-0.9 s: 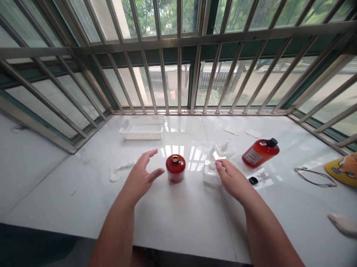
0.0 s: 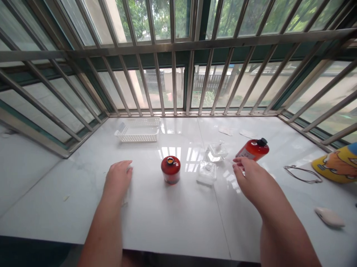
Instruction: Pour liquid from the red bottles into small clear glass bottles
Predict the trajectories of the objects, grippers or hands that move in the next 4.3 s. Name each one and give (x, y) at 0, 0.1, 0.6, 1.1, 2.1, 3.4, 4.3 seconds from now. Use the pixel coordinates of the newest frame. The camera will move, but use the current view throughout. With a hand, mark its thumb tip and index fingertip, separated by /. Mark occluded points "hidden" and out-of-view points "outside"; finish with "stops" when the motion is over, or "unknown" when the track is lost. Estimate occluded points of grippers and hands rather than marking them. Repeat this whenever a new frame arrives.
clear square bottle: (206, 174) (206, 174) (204, 170) (203, 171) (188, 189) (179, 187) (178, 179)
white pump top: hidden hidden hidden (135, 161) (176, 178) (194, 180) (186, 169)
left hand: (130, 167)/(132, 162) (130, 168)/(133, 163) (130, 161)/(132, 155) (131, 160)/(123, 154) (166, 181)/(166, 173) (186, 206)/(178, 165) (184, 192)/(169, 161)
right hand: (236, 165)/(234, 163) (233, 168)/(227, 163) (215, 181)/(209, 161) (204, 180)/(204, 160) (195, 202)/(188, 170) (198, 191)/(190, 171) (194, 190)/(205, 159)

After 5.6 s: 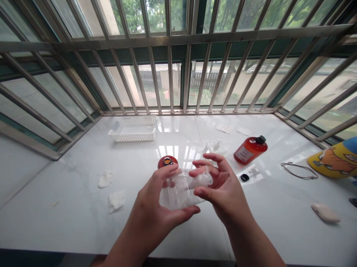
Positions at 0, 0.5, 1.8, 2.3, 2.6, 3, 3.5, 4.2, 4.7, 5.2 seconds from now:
red bottle: (167, 163) (167, 163) (173, 169) (178, 171) (178, 172) (178, 172) (178, 172) (182, 175) (190, 181) (192, 179)
clear square bottle: (178, 191) (182, 191) (270, 176) (266, 176) stops
white pump top: (201, 179) (198, 179) hidden (273, 171) stops
black bottle cap: (244, 177) (244, 177) (244, 177) (242, 176) (235, 175) (226, 173) (223, 171) (192, 174) stops
left hand: (193, 203)/(175, 168) (192, 202)/(177, 171) (179, 173)/(176, 158) (182, 176)/(180, 160) (182, 176)/(180, 160) (183, 176)/(180, 160) (183, 176)/(180, 160) (189, 180)/(186, 162) (197, 188)/(197, 165) (195, 188)/(195, 163)
right hand: (194, 191)/(204, 157) (197, 185)/(215, 174) (268, 160)/(276, 156) (237, 179)/(240, 180) (231, 176)/(236, 170) (226, 183)/(223, 172) (220, 173)/(224, 174) (193, 180)/(189, 169) (193, 177)/(189, 171) (192, 176)/(188, 166)

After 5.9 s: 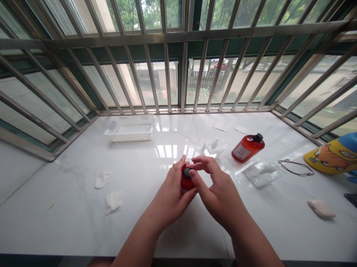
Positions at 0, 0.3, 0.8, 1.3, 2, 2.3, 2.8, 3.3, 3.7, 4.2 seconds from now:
red bottle: (188, 179) (190, 178) (190, 179) (190, 179) (212, 172) (238, 170) (248, 169) stops
clear square bottle: (213, 149) (213, 149) (213, 149) (213, 149) (213, 149) (213, 149) (213, 149) (212, 152) (212, 152) (210, 156)
black bottle cap: (187, 172) (188, 173) (191, 174) (190, 174) (220, 163) (250, 158) (255, 160) stops
left hand: (196, 187)/(186, 156) (193, 187)/(185, 157) (196, 189)/(185, 156) (197, 189)/(184, 156) (196, 190)/(187, 159) (188, 183)/(187, 164) (187, 183)/(188, 168) (185, 181)/(186, 168) stops
right hand: (194, 172)/(193, 163) (191, 178)/(189, 162) (189, 176)/(189, 167) (188, 177)/(190, 168) (214, 162)/(225, 159) (242, 157)/(254, 155) (201, 165)/(206, 153) (206, 164)/(209, 152) (205, 166)/(208, 155) (201, 167)/(202, 158)

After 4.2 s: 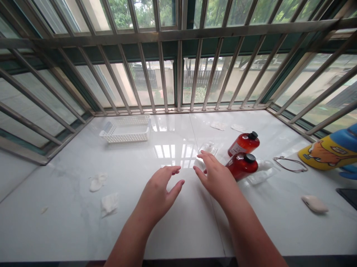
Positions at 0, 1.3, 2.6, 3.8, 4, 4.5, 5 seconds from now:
red bottle: (242, 167) (242, 167) (229, 160) (200, 144) (212, 142) (218, 144) (218, 144)
red bottle: (244, 145) (244, 145) (244, 145) (244, 145) (244, 145) (181, 170) (190, 176)
clear square bottle: (206, 156) (169, 174) hidden (160, 172) (162, 174) (163, 173) (167, 175)
white pump top: (210, 148) hidden hidden (161, 167) (162, 167) (164, 168) (166, 168)
black bottle cap: (250, 158) hidden (236, 150) (204, 133) (218, 131) (225, 133) (225, 133)
black bottle cap: (253, 136) (253, 136) (253, 136) (253, 136) (253, 136) (186, 161) (196, 168)
left hand: (180, 181)/(182, 169) (168, 172)/(175, 164) (178, 179)/(174, 159) (168, 171)/(164, 163) (169, 171)/(167, 164) (170, 170)/(171, 163) (174, 174)/(169, 162)
right hand: (197, 167)/(198, 157) (223, 162)/(219, 154) (236, 166)/(225, 149) (196, 145)/(200, 131) (208, 142)/(215, 128) (175, 170)/(181, 154) (183, 174)/(197, 167)

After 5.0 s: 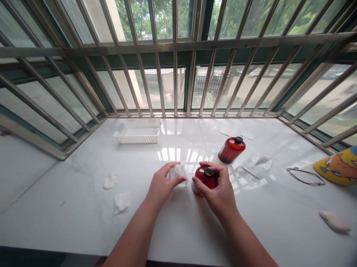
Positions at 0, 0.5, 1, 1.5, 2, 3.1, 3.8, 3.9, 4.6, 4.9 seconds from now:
white pump top: (178, 171) (178, 170) (178, 169) (177, 168) (176, 169) (172, 164) (148, 161) (134, 164) (122, 173) (118, 177)
left hand: (185, 177)/(179, 165) (185, 176)/(179, 165) (184, 175)/(178, 164) (185, 176)/(177, 166) (185, 180)/(176, 164) (178, 171)/(176, 165) (149, 165)/(149, 156) (134, 166)/(135, 159) (138, 166)/(138, 159) (204, 183)/(203, 165)
right hand: (196, 177)/(209, 172) (196, 177)/(210, 171) (195, 177)/(206, 167) (194, 178)/(205, 166) (194, 179)/(205, 166) (195, 179)/(206, 169) (195, 178)/(207, 169) (195, 178)/(208, 171) (195, 179)/(204, 170) (194, 178)/(207, 164)

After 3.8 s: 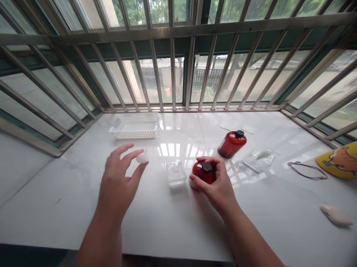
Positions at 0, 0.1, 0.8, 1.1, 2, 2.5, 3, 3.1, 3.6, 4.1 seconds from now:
clear square bottle: (176, 175) (176, 175) (176, 175) (176, 175) (176, 175) (176, 175) (176, 175) (176, 175) (176, 174) (163, 171)
white pump top: (142, 157) (129, 160) (118, 170) (113, 173) stops
black bottle cap: (207, 167) (207, 167) (207, 167) (207, 167) (143, 179) (145, 173) (150, 177) stops
left hand: (145, 162)/(144, 152) (130, 162)/(130, 155) (134, 162)/(134, 155) (202, 179)/(201, 160) (144, 184)/(140, 182) (142, 178)/(148, 175) (142, 180)/(155, 171) (146, 177)/(156, 166) (179, 183)/(175, 162) (171, 182)/(162, 157)
right hand: (193, 175)/(206, 165) (193, 175)/(207, 166) (193, 175)/(203, 166) (192, 175)/(206, 160) (192, 174)/(203, 164) (192, 175)/(203, 165) (192, 174)/(203, 165) (192, 174)/(203, 165) (190, 177)/(201, 164) (198, 192)/(204, 158)

